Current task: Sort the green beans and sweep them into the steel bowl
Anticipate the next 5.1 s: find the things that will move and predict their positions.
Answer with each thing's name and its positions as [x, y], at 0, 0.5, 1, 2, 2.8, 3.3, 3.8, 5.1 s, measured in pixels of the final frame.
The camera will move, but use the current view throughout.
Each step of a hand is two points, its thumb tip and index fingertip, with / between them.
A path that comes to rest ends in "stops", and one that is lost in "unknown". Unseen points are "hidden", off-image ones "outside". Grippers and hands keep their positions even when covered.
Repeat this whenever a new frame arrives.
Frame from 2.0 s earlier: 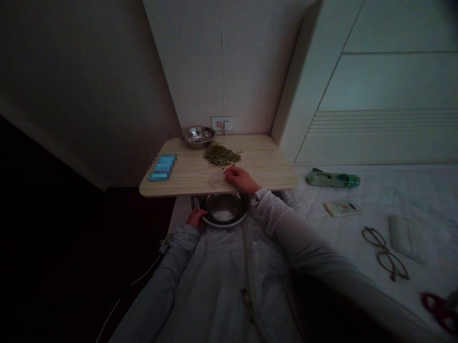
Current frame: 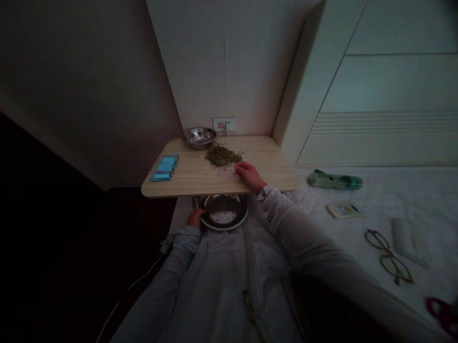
clear plastic scraper: [228, 171] [228, 176] [226, 178] [224, 181] [225, 182] [225, 182] [226, 179] [246, 166]
right hand: [235, 168]/[233, 169] [235, 170]/[234, 172] [234, 173]/[233, 175] [233, 176]/[230, 176] [232, 177]/[230, 178] [232, 177]/[230, 178] [234, 175]/[232, 175] [252, 165]/[253, 166]

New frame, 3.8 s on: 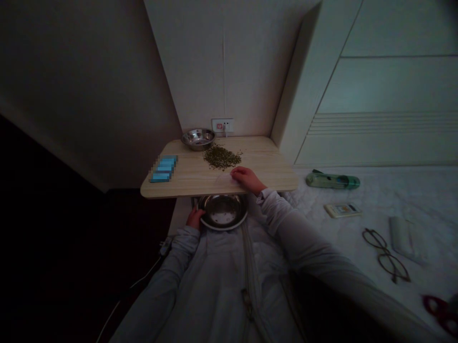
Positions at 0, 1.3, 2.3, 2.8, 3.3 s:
clear plastic scraper: [225, 180] [245, 167] [243, 159] [240, 157] [229, 160]
right hand: [233, 176]/[231, 176] [252, 166]/[252, 167] [251, 160]/[250, 161] [247, 158]/[245, 156] [235, 163]/[234, 163]

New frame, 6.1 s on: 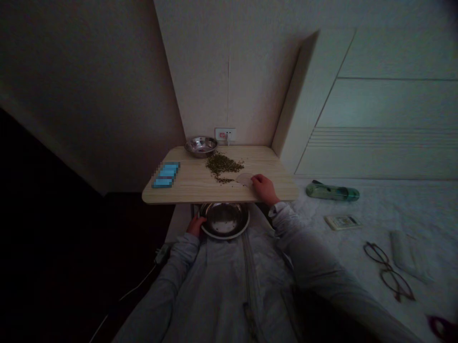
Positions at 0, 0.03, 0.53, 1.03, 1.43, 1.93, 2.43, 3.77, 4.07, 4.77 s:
clear plastic scraper: [244, 178] [244, 178] [242, 181] [240, 183] [240, 183] [241, 184] [239, 187] [230, 174] [227, 174] [226, 178]
right hand: [254, 179]/[251, 180] [253, 179]/[251, 181] [251, 182]/[248, 184] [249, 183]/[248, 187] [249, 184]/[247, 187] [249, 184]/[249, 188] [247, 187]/[246, 191] [239, 176]/[236, 174] [237, 176]/[232, 173] [236, 180]/[231, 177]

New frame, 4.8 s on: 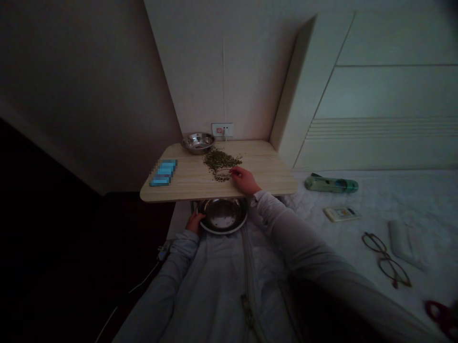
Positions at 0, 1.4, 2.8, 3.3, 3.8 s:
clear plastic scraper: [223, 173] [214, 182] [225, 171] [223, 175] [222, 177]
right hand: [234, 175]/[228, 173] [223, 184]/[219, 178] [233, 175]/[230, 171] [233, 177]/[228, 173] [232, 179]/[228, 176]

